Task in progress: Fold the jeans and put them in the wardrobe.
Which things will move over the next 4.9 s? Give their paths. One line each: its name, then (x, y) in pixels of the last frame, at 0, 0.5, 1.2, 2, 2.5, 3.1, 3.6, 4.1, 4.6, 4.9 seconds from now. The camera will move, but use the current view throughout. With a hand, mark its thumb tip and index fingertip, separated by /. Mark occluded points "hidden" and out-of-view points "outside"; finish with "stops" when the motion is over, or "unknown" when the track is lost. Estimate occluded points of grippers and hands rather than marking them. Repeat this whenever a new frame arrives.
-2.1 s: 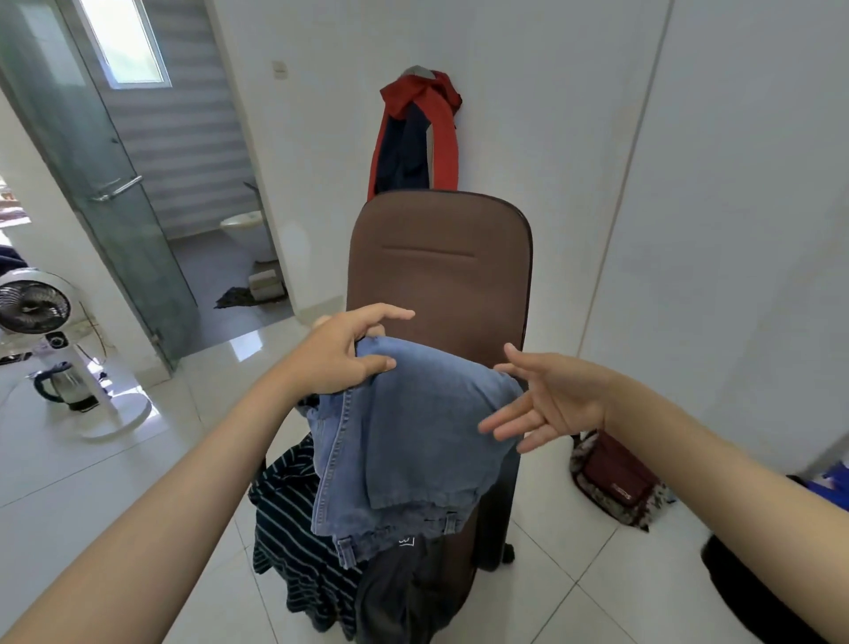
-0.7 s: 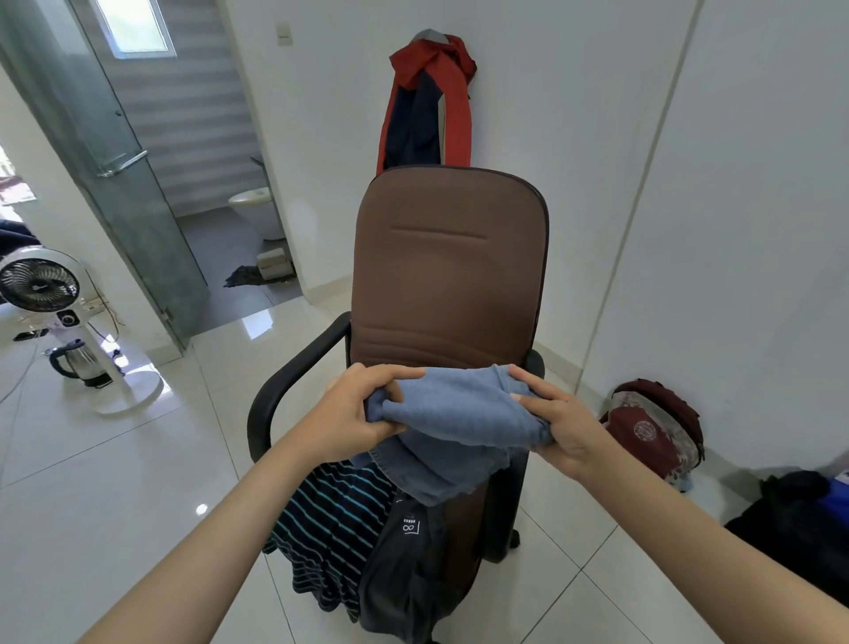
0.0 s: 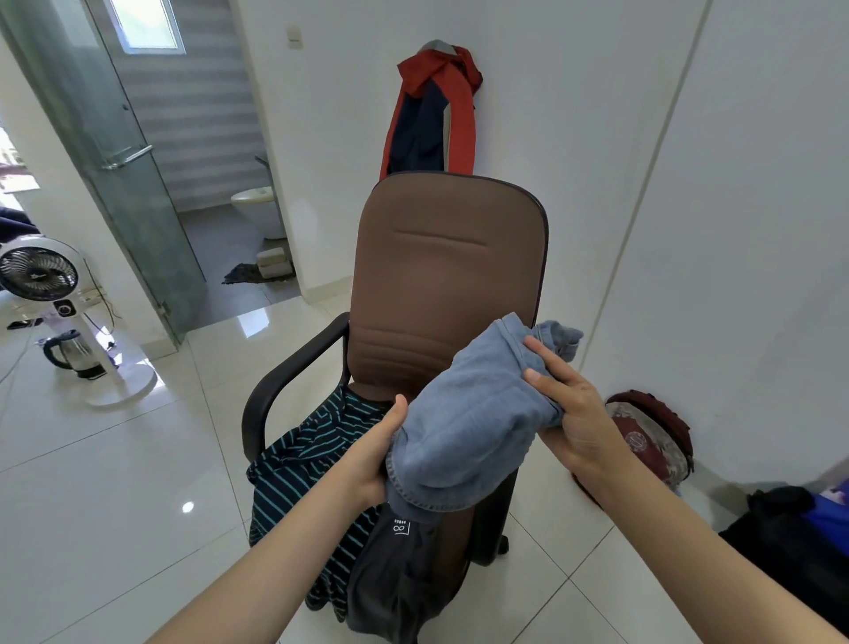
light blue jeans: (475, 414) (486, 410) (510, 480) hidden hidden hidden hidden hidden hidden hidden
left hand: (407, 394)/(445, 422) (436, 420)/(465, 442) (433, 449)/(351, 391) outside unknown
right hand: (526, 370)/(518, 339) (533, 354)/(527, 318) (631, 449)/(616, 417) unknown

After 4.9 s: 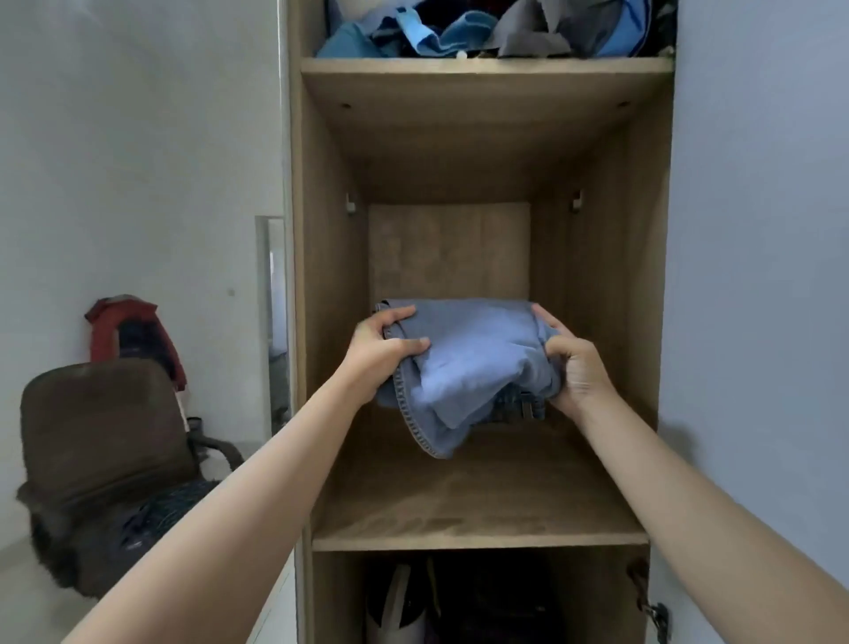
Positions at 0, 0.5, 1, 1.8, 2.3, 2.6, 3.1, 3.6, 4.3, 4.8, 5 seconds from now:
light blue jeans: (467, 364) (485, 481) (474, 481) (466, 419) (469, 413) (468, 419) (471, 395) (470, 409) stops
left hand: (432, 341)/(417, 308) (446, 467)/(440, 434) (468, 562)/(463, 469) (459, 451)/(445, 412) (456, 411)/(438, 391) (424, 394)/(416, 378) (428, 352)/(429, 344) (446, 378)/(430, 377) (448, 436)/(439, 428) (413, 440)/(430, 427) (416, 444)/(429, 428)
right hand: (538, 355)/(527, 314) (553, 479)/(527, 446) (500, 513)/(501, 460) (474, 441)/(483, 406) (485, 397)/(489, 392) (489, 396)/(494, 382) (505, 352)/(503, 348) (478, 387)/(489, 376) (503, 433)/(505, 412) (514, 435)/(511, 416) (512, 435)/(510, 417)

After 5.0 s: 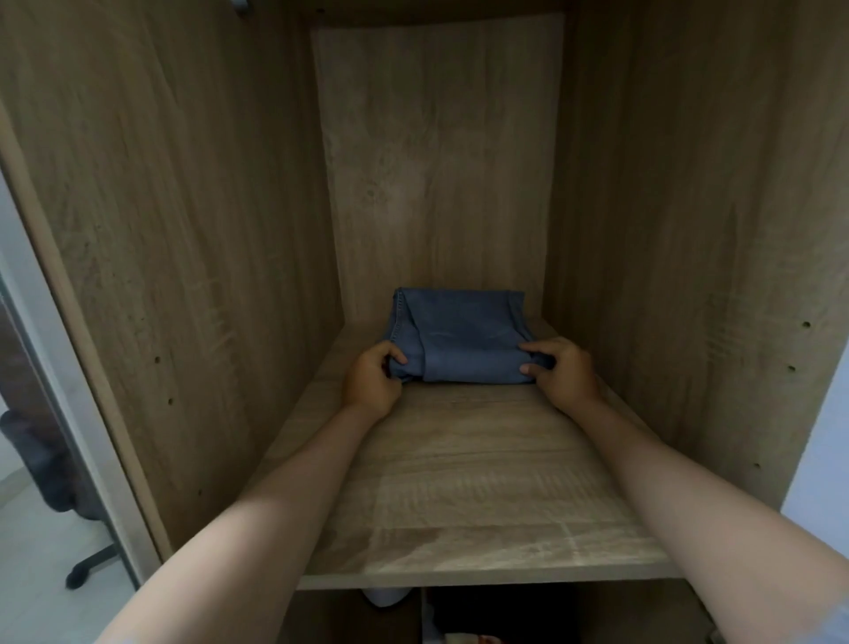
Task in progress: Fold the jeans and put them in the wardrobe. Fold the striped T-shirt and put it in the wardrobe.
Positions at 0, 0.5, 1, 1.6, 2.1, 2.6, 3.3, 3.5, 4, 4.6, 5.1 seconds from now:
light blue jeans: (459, 336) (458, 337) (457, 339) (454, 339) (456, 337) (451, 450) hidden hidden hidden hidden hidden
left hand: (389, 386)/(404, 368) (392, 383)/(403, 363) (419, 363)/(412, 363) (438, 360)/(428, 327) (438, 361)/(414, 329) outside unknown
right hand: (522, 372)/(520, 346) (518, 369)/(519, 344) (514, 373)/(516, 353) (470, 367)/(476, 328) (472, 368)/(480, 326) outside/(291, 579) unknown

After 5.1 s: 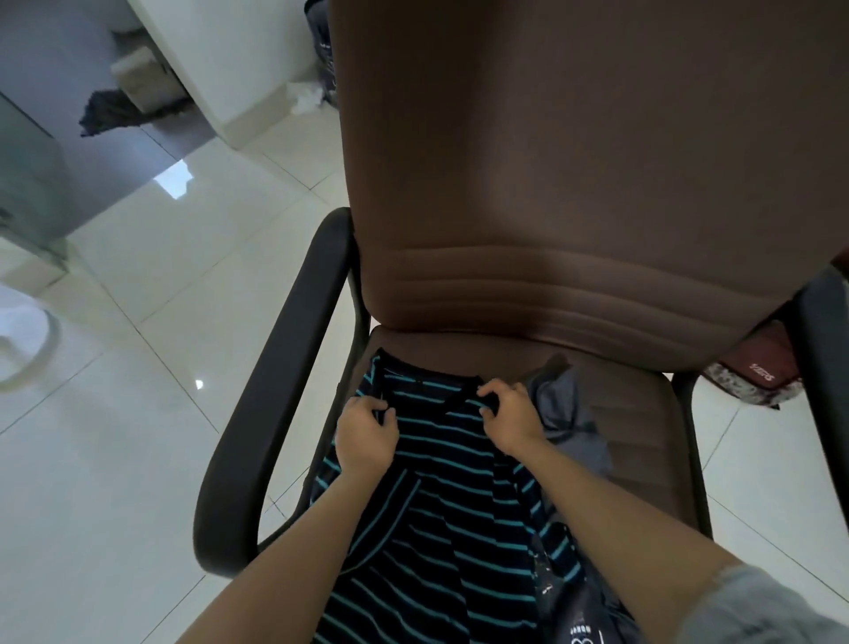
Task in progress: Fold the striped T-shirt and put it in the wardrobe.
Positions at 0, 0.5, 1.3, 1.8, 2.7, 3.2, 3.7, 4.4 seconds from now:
black and teal striped T-shirt: (435, 511) (424, 587) hidden hidden hidden hidden hidden hidden
left hand: (388, 408)/(383, 404) (338, 506)/(378, 454) unknown
right hand: (483, 406)/(482, 389) (516, 492)/(534, 488) unknown

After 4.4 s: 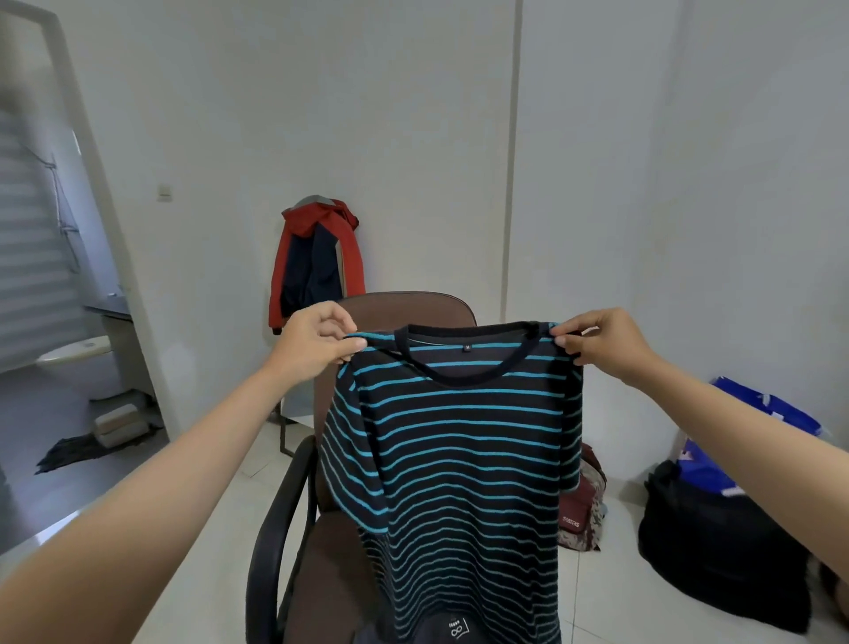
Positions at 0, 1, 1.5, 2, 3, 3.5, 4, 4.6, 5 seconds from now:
black and teal striped T-shirt: (464, 478) (445, 468) (440, 453) (428, 462) (413, 465) (404, 491) (385, 468) (392, 464) (404, 432)
left hand: (362, 343)/(353, 338) (363, 352)/(361, 339) (347, 325)/(343, 315) (340, 314)/(325, 300) (336, 339)/(326, 327) (303, 395)/(315, 386) (307, 364)/(317, 350) (324, 357)/(329, 346) (355, 347)/(363, 336)
right hand: (556, 342)/(551, 335) (544, 362)/(551, 357) (529, 320)/(540, 310) (506, 313)/(522, 298) (494, 334)/(499, 324) (472, 358)/(475, 349) (472, 353)/(477, 342) (453, 344)/(459, 338) (438, 344)/(446, 335)

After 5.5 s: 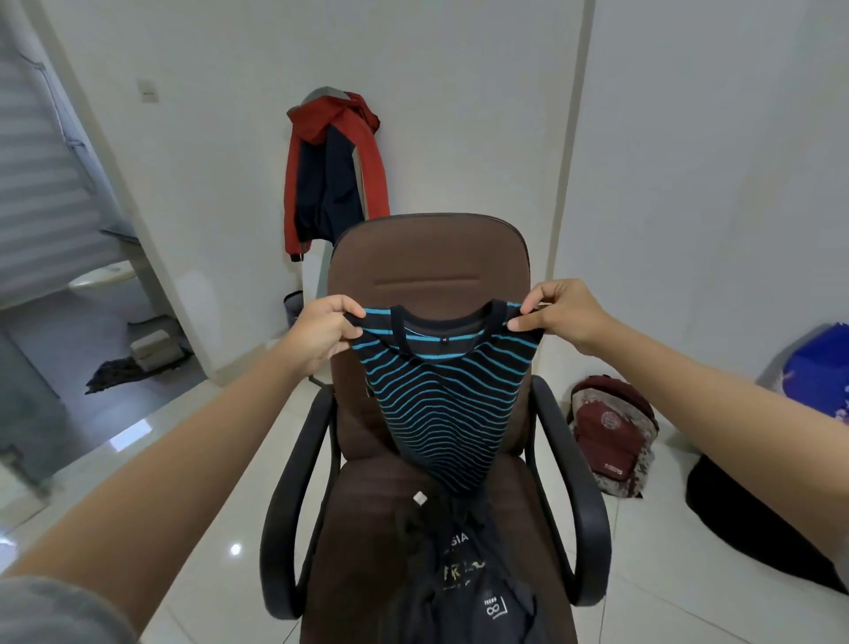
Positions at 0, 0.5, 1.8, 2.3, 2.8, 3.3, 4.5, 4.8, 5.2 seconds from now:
black and teal striped T-shirt: (446, 401) outside outside (438, 597) (444, 581) (443, 584) (435, 592) stops
left hand: (355, 336)/(362, 318) outside outside (374, 531)/(387, 518) (390, 505)/(399, 489) (389, 523)/(372, 522) outside outside outside
right hand: (508, 331)/(525, 318) outside outside (492, 536)/(490, 528) (480, 500)/(478, 493) (480, 509)/(497, 502) outside outside outside

